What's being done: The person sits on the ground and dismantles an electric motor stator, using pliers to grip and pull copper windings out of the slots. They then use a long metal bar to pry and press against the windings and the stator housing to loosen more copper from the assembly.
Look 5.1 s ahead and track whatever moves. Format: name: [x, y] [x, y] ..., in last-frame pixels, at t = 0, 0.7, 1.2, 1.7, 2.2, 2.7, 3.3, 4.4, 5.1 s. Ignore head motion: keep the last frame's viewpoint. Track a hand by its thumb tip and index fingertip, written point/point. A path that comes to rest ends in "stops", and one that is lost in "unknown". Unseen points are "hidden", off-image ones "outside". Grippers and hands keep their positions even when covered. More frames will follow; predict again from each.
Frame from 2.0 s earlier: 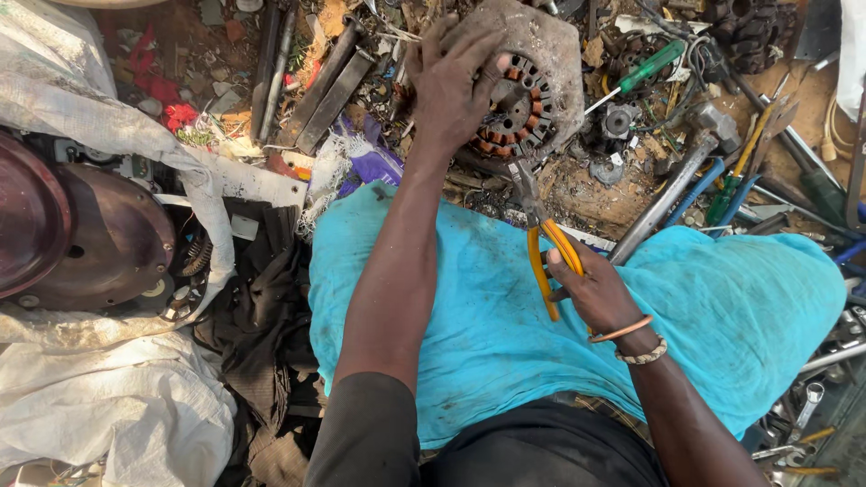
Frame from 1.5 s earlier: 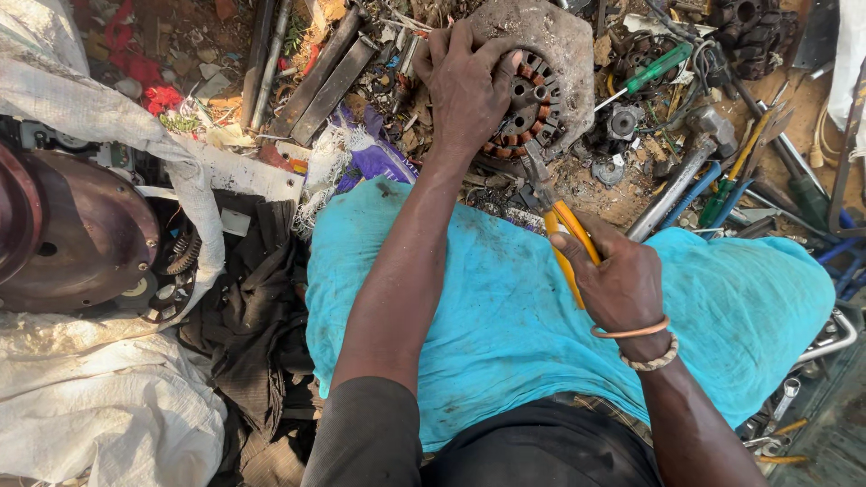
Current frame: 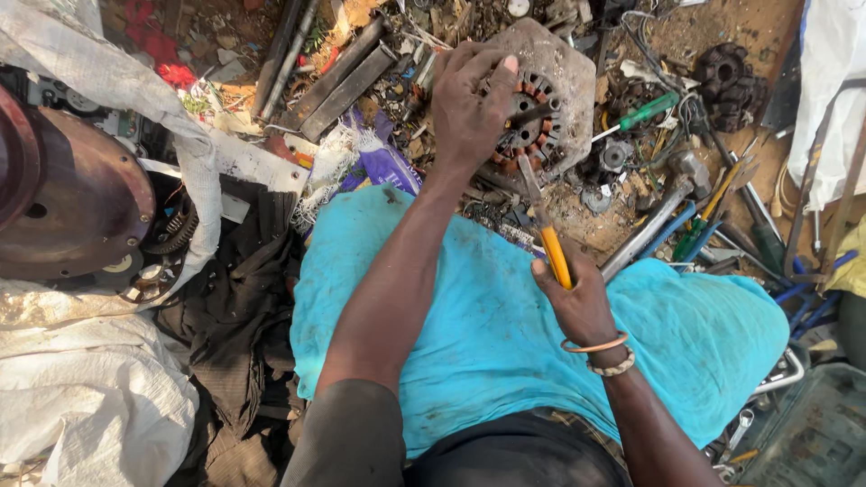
yellow-handled pliers: [547, 227] [580, 283] [572, 281] [567, 279] [567, 273] [576, 274] [565, 274] stops
round motor stator with copper windings: [518, 120] [500, 115] [486, 113] [491, 121] [486, 126] [486, 117] [478, 120] [483, 119] [488, 126]
left hand: [519, 80]/[517, 78] [531, 171]/[539, 149] [506, 167]/[516, 154] [519, 144]/[514, 134] outside [522, 165]/[531, 157] [512, 170]/[508, 164] [522, 165]/[518, 165] outside
right hand: [528, 260]/[543, 235] [592, 308]/[566, 288] [588, 302]/[557, 284] [583, 299]/[553, 283] [581, 292]/[553, 276] [592, 296]/[560, 278] [580, 299]/[547, 283] stops

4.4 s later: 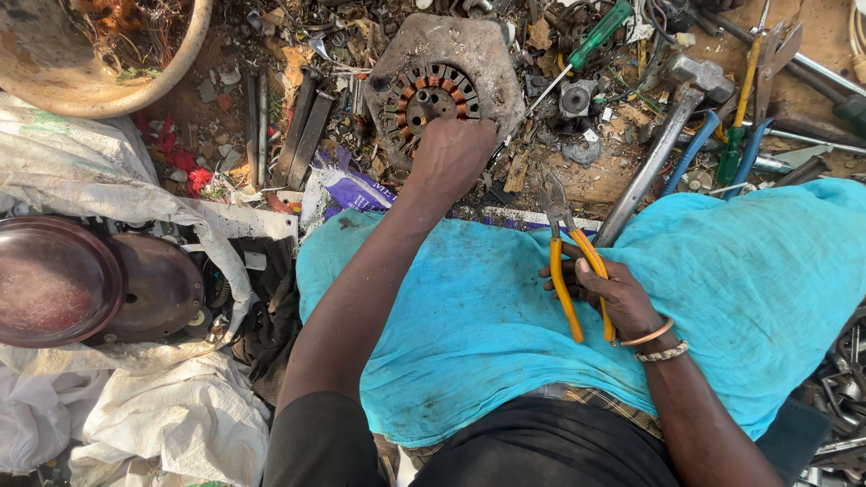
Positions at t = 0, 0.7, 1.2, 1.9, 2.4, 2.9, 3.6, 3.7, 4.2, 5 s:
yellow-handled pliers: [564, 239] [563, 240] [489, 222] [506, 221] [512, 213] [494, 210] [506, 202] [526, 195] [524, 199] [488, 208]
round motor stator with copper windings: [432, 108] [435, 114] [450, 111] [453, 112] [459, 113] [457, 115] [448, 113] [448, 112] [449, 112] [423, 118]
left hand: [479, 139]/[476, 140] [100, 42]/[37, 21] [425, 95]/[417, 68] [436, 81]/[422, 63] [429, 78]/[418, 80] [424, 79]/[416, 80] [415, 77]/[406, 80] [416, 75]/[408, 79] [413, 75]/[408, 81] [463, 134]/[452, 149]
right hand: [580, 261]/[554, 250] [575, 262]/[556, 250] [498, 247]/[500, 227] [511, 247]/[517, 236] [513, 244]/[526, 223] [501, 225]/[511, 199] [505, 217]/[511, 203] [519, 214]/[533, 219] [507, 222]/[519, 235] [478, 237]/[492, 215]

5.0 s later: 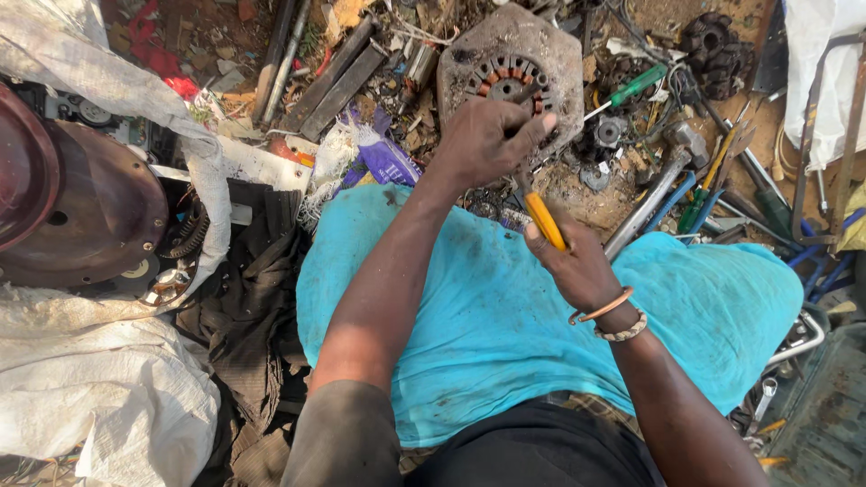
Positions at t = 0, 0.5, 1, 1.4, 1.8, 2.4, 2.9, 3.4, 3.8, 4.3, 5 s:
yellow-handled pliers: [536, 207] [537, 225] [553, 207] [544, 203] [560, 210] [548, 211] [567, 218] [536, 232] [529, 290] [574, 241] [568, 240]
round motor stator with copper windings: [506, 103] [509, 107] [511, 108] [513, 109] [514, 109] [516, 106] [517, 105] [524, 107] stops
left hand: [552, 128]/[518, 142] [523, 67]/[502, 50] [520, 57]/[491, 59] [507, 49]/[491, 58] [508, 51]/[490, 64] [506, 53]/[489, 66] [499, 34]/[484, 47] [531, 153]/[518, 185] [464, 157]/[464, 175] unknown
right hand: [528, 232]/[530, 216] [542, 248]/[531, 235] [548, 228]/[566, 207] [547, 218]/[563, 195] [568, 224]/[556, 233] [535, 219]/[535, 213] [549, 232]/[563, 212] [526, 253]/[524, 238] [541, 302]/[526, 284] [586, 250]/[558, 235] [580, 244]/[554, 227]

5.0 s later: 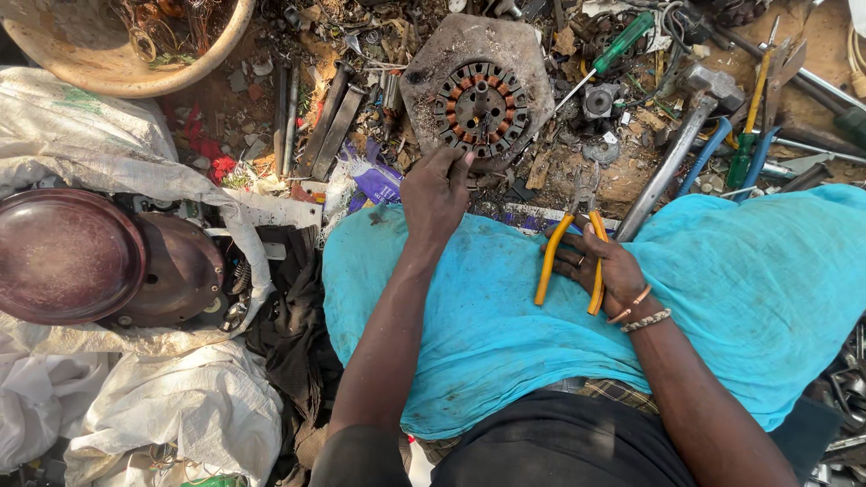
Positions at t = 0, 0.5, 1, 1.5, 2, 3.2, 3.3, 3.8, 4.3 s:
yellow-handled pliers: [579, 223] [579, 221] [584, 219] [582, 219] [584, 220] [587, 216] [592, 204] [584, 182] [607, 172]
round motor stator with copper windings: [480, 110] [480, 110] [484, 106] [480, 86] [480, 84] [487, 84] [487, 84] [488, 80] [514, 64]
left hand: [473, 156]/[466, 155] [460, 134]/[457, 143] [474, 160]/[440, 130] [481, 147]/[468, 126] [505, 141]/[512, 128] [317, 57]/[305, 70] [420, 92]/[403, 100] [486, 101]/[472, 98] [472, 4]/[467, 4]
right hand: [589, 226]/[566, 212] [588, 224]/[568, 211] [591, 222]/[570, 211] [591, 222]/[569, 214] [589, 224]/[567, 219] [596, 217]/[575, 213] [598, 205]/[577, 201] [579, 220]/[579, 201] [592, 216]/[582, 207]

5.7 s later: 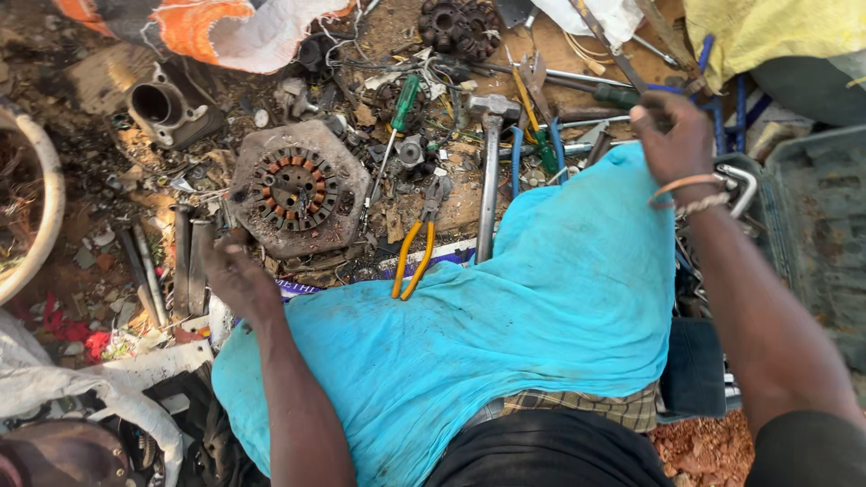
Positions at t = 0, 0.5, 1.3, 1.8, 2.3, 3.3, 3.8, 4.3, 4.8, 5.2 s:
yellow-handled pliers: [424, 227] [424, 227] [424, 227] [424, 227] [425, 225] [390, 202] [362, 173] [367, 182] [371, 173] [404, 213]
metal-frame hacksaw: [629, 34] [608, 1] [451, 119] [430, 92] [416, 92] stops
left hand: [242, 243]/[216, 223] [345, 217]/[277, 194] [323, 197]/[309, 200] [336, 199]/[320, 195] [320, 195]/[306, 191] [326, 208]/[317, 203] [328, 205]/[322, 204] [333, 215]/[271, 188] stops
right hand: [630, 114]/[643, 97] [631, 90]/[643, 82] [553, 144]/[538, 158] [488, 113]/[492, 115] [407, 260]/[433, 205] [413, 209]/[404, 186] [394, 177]/[372, 152] [395, 193]/[397, 169] [399, 158]/[374, 144] [433, 221]/[419, 189]

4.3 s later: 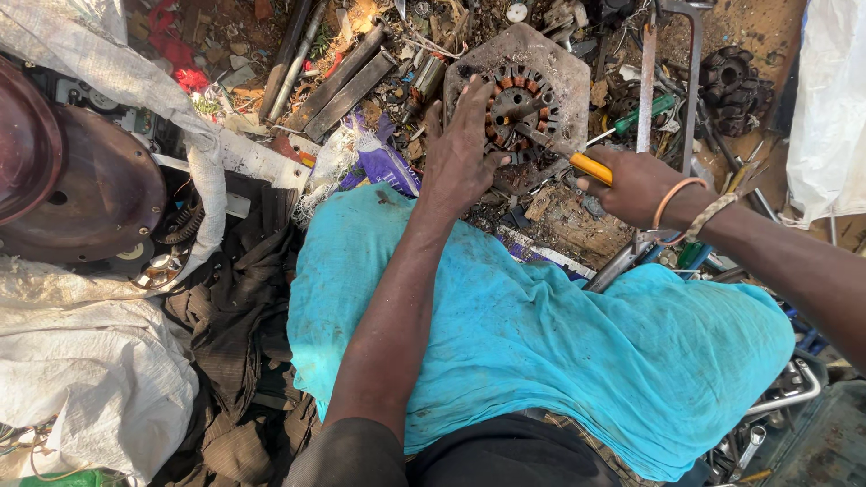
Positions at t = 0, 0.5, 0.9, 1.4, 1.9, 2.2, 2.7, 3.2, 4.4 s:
yellow-handled pliers: [575, 160] [582, 155] [594, 215] [563, 294] [566, 296] [571, 256] [807, 229] [782, 221] [782, 221]
round motor stator with copper windings: [516, 112] [518, 111] [516, 114] [528, 118] [528, 118] [528, 118] [528, 118] [530, 113] [535, 110]
metal-frame hacksaw: [670, 115] [670, 115] [670, 115] [670, 115] [670, 115] [670, 115] [670, 115] [691, 124] [616, 136]
left hand: [506, 157]/[487, 91] [502, 157]/[483, 85] [504, 158]/[484, 85] [568, 213]/[562, 206] outside [54, 401]/outside [497, 138]/[473, 105] [541, 173]/[495, 76] [511, 97]/[494, 66]
right hand: [577, 185]/[585, 164] [597, 158]/[591, 130] [587, 234]/[598, 199] [540, 309]/[539, 284] [573, 294]/[555, 272] [577, 251]/[559, 241] [767, 219]/[768, 211] [675, 189]/[694, 175] [619, 219]/[601, 203]

